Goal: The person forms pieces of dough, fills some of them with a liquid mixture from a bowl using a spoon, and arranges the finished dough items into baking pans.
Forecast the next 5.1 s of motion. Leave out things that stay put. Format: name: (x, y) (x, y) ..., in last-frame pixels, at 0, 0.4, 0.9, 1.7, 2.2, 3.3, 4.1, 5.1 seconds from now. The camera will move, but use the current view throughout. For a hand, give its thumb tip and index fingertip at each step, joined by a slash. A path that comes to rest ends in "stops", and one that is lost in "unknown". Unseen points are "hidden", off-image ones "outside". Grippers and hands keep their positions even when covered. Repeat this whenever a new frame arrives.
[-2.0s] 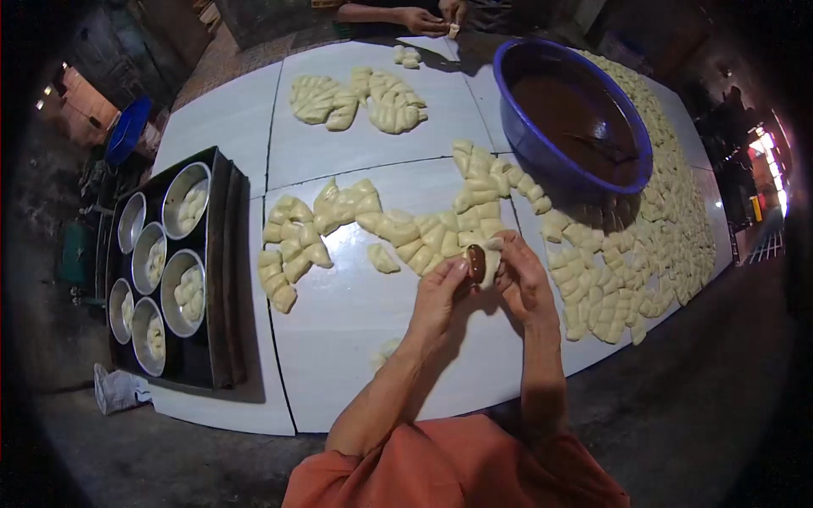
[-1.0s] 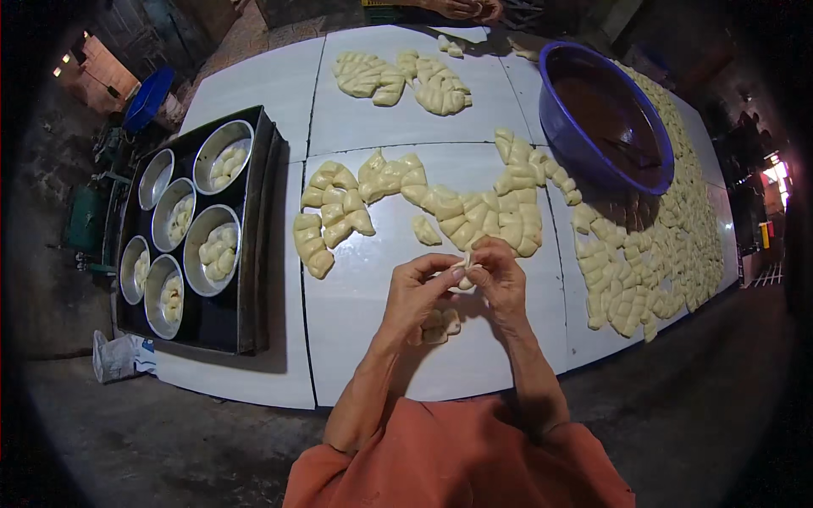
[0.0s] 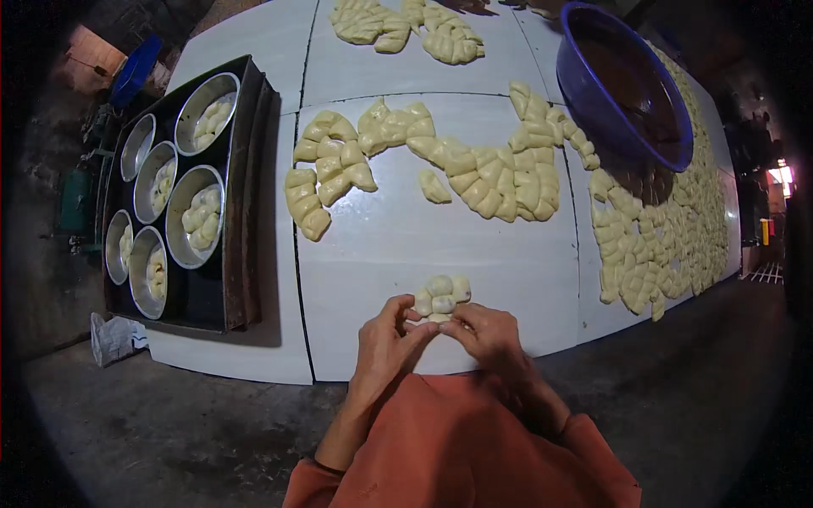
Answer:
filled dough piece: (434, 187) (432, 177) (468, 230) (618, 167) (617, 122) (531, 218) (509, 227) (486, 266)
left hand: (430, 323)/(414, 301) (423, 310)/(401, 293) (455, 241)/(454, 233) (587, 215)/(571, 174) (551, 221)/(543, 207) (512, 219)/(519, 221) (508, 208)/(506, 202) (483, 256)/(484, 258)
right hand: (445, 323)/(456, 320) (430, 192)/(442, 180) (468, 237)/(462, 220) (631, 157)/(627, 149) (612, 129)/(610, 127) (547, 227)/(543, 194) (513, 220)/(509, 209) (490, 274)/(496, 255)

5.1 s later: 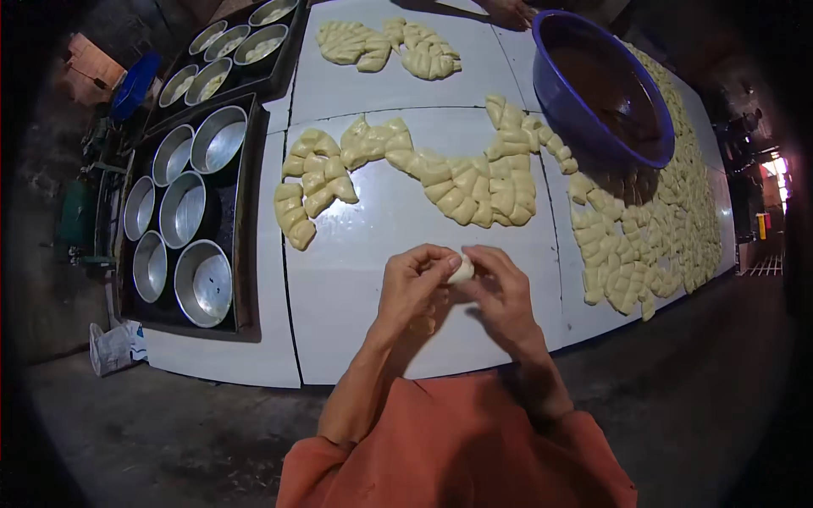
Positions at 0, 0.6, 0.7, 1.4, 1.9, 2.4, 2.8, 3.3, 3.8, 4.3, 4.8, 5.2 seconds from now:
filled dough piece: (461, 269) (443, 314) (446, 314) hidden hidden hidden hidden hidden hidden hidden hidden hidden
cluster of filled dough balls: (432, 311) (429, 303) (428, 304) (259, 298) (213, 289) stops
filled dough piece: hidden hidden hidden hidden hidden (329, 243) (407, 256) (501, 248) (610, 123) (616, 130) (531, 193) (497, 223)
left hand: (458, 260)/(460, 263) (423, 337)/(403, 283) (422, 337)/(400, 280) (270, 326)/(239, 279) (212, 311)/(187, 274) (302, 242)/(305, 219) (395, 266)/(391, 250) (516, 253)/(498, 198) (556, 240)/(551, 215) (557, 209)/(552, 204) (514, 191)/(512, 189) (493, 190)/(493, 191)
right hand: (465, 277)/(471, 259) (448, 310)/(462, 285) (455, 310)/(468, 284) (263, 291)/(266, 272) (277, 252)/(281, 240) (343, 246)/(341, 235) (420, 252)/(411, 244) (501, 247)/(504, 232) (609, 114)/(605, 117) (617, 109)/(611, 116) (531, 209)/(539, 182) (497, 219)/(492, 208)

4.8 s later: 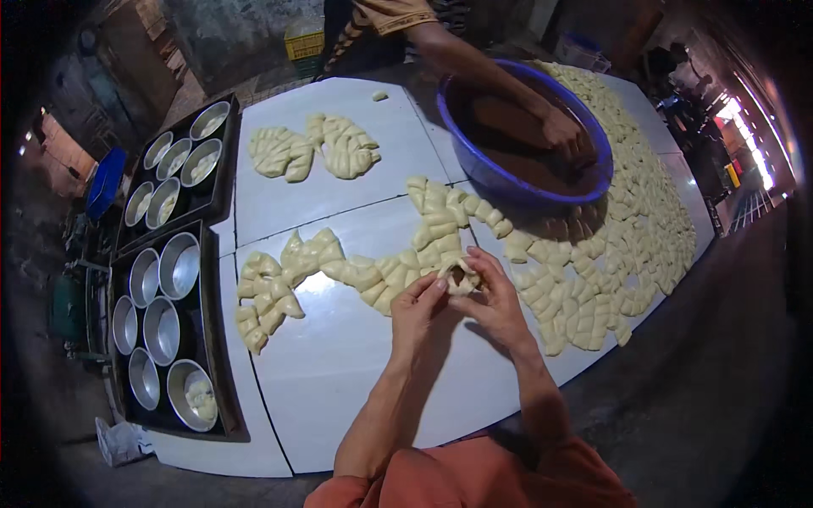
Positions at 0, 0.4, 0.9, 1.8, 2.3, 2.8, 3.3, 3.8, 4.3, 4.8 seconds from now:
filled dough piece: (459, 276) (427, 315) (393, 345) (371, 384) stops
filled dough piece: hidden hidden hidden (279, 302) (353, 338) (413, 329) (499, 267) (514, 176) (544, 173) (453, 289)
left hand: (440, 280)/(442, 273) (416, 286)/(421, 283) (391, 335)/(399, 323) (286, 322)/(276, 301) (315, 335)/(306, 315) (400, 338)/(384, 301) (511, 297)/(487, 256) (466, 308)/(462, 289) (486, 309)/(482, 291) (434, 288)/(451, 286)
right hand: (460, 292)/(464, 263) (427, 311)/(424, 300) (393, 329)/(409, 328) (296, 316)/(293, 299) (368, 338)/(360, 313) (416, 334)/(418, 322) (516, 241)/(508, 233) (511, 182)/(512, 181) (538, 160)/(537, 165) (473, 271)/(465, 256)

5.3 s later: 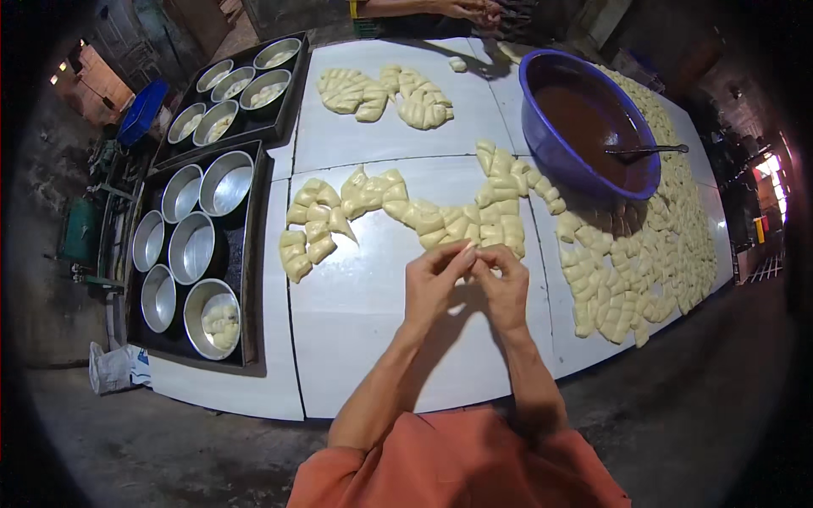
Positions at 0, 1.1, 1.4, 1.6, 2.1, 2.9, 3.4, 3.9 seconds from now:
filled dough piece: (470, 258) (411, 302) (417, 303) (414, 331) stops
clump of cut dough pieces: (495, 160) (495, 160) (495, 160) (495, 160) (495, 160) (500, 150) (509, 70) (398, 99)
strip of cut dough pieces: (544, 185) (544, 185) (544, 185) (544, 185) (536, 185) (523, 175) (576, 172) (493, 205)
left hand: (465, 252)/(465, 242) (411, 287)/(417, 288) (419, 328)/(408, 289) (414, 348)/(407, 315) (476, 196)/(463, 165) (498, 144)/(498, 136) (509, 65)/(508, 54) (379, 89)/(357, 65)
right hand: (471, 262)/(470, 255) (424, 303)/(422, 288) (423, 307)/(418, 296) (416, 332)/(414, 323) (535, 208)/(549, 188) (527, 184)/(534, 175) (582, 180)/(590, 170) (502, 211)/(500, 194)

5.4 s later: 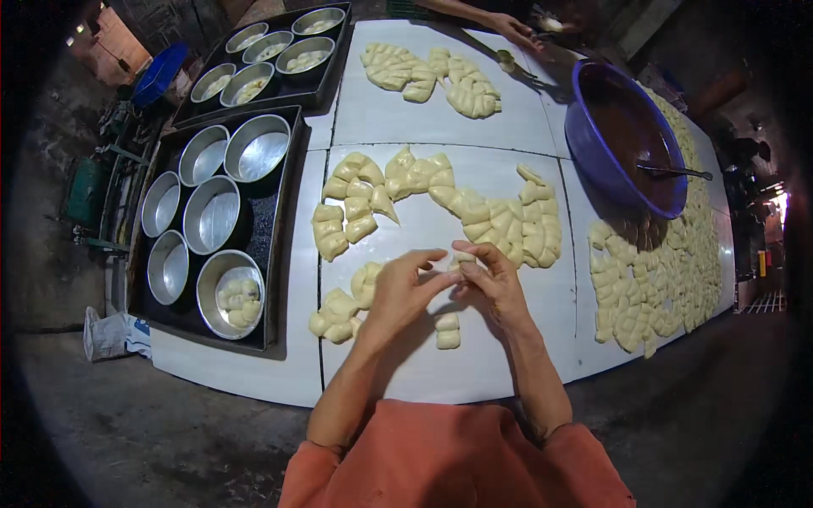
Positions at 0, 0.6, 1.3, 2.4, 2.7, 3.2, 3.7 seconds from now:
filled dough piece: (461, 263) (537, 261) (615, 176) (540, 236) (519, 246) (533, 259) (501, 280)
left hand: (453, 274)/(444, 258) (549, 269)/(536, 226) (541, 262)/(536, 246) (521, 242)/(516, 233) (508, 237)/(504, 227) (523, 249)/(520, 241) (502, 274)/(502, 270)
right hand: (466, 264)/(463, 250) (544, 252)/(539, 243) (608, 173)/(608, 174) (525, 262)/(537, 239) (517, 245)/(506, 244) (524, 278)/(527, 256) (499, 267)/(509, 260)

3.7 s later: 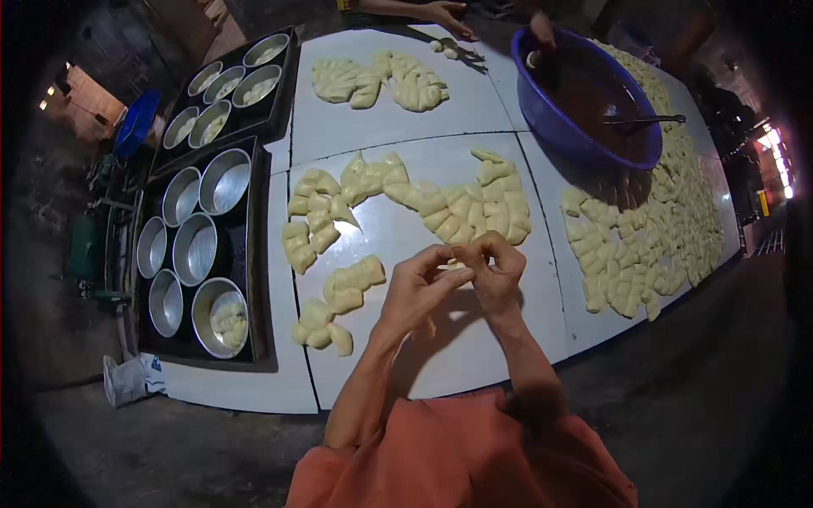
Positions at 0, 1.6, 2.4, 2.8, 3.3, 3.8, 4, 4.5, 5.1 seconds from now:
filled dough piece: (457, 265) (435, 319) stops
filled dough piece: hidden (447, 256) (568, 168) (575, 138) (541, 187) (445, 219) (441, 243) (426, 245) (399, 303)
left hand: (459, 260)/(462, 255) (430, 267)/(430, 255) (561, 225)/(536, 176) (514, 224)/(504, 212) (527, 196)/(537, 194) (440, 224)/(438, 213) (430, 219)/(431, 214) (413, 254)/(416, 241) (377, 303)/(384, 295)
right hand: (459, 253)/(468, 244) (449, 259)/(451, 248) (589, 149)/(587, 146) (574, 140)/(573, 140) (551, 150)/(548, 154) (451, 235)/(451, 215) (441, 230)/(436, 222) (422, 254)/(428, 244) (408, 314)/(401, 300)

